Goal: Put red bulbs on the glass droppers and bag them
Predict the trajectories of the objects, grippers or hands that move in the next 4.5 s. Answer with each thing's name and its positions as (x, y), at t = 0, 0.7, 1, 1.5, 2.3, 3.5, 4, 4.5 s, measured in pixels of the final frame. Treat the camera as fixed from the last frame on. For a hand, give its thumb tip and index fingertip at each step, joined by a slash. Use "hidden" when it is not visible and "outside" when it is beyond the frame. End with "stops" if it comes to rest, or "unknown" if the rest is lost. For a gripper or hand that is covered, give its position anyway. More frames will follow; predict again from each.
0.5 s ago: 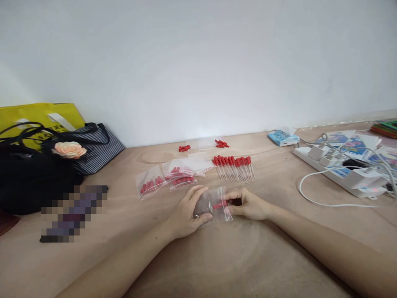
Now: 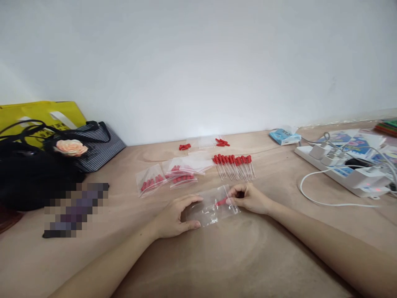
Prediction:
glass dropper with red bulb: hidden hidden hidden (251, 166) (251, 180) (214, 201) stops
glass dropper with red bulb: hidden hidden hidden hidden (252, 168) (252, 168) (252, 170) (245, 180)
left hand: (200, 225)/(203, 200) (199, 225)/(207, 207) (199, 225)/(207, 207) (200, 225)/(207, 207) (200, 224)/(207, 204) (202, 224)/(207, 198) (198, 220)/(206, 207) (198, 223)/(205, 199)
right hand: (227, 203)/(229, 203) (247, 167)/(247, 169) (251, 157)/(252, 159) (249, 158)/(249, 160) (255, 162)/(257, 164) (230, 190)/(229, 196) (248, 162)/(252, 164) (250, 165)/(253, 167)

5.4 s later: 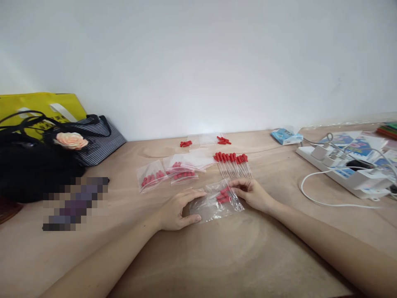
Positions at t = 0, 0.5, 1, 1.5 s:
right hand: (229, 190)/(227, 188) (225, 190)/(226, 192) (244, 159)/(246, 159) (247, 154)/(247, 153)

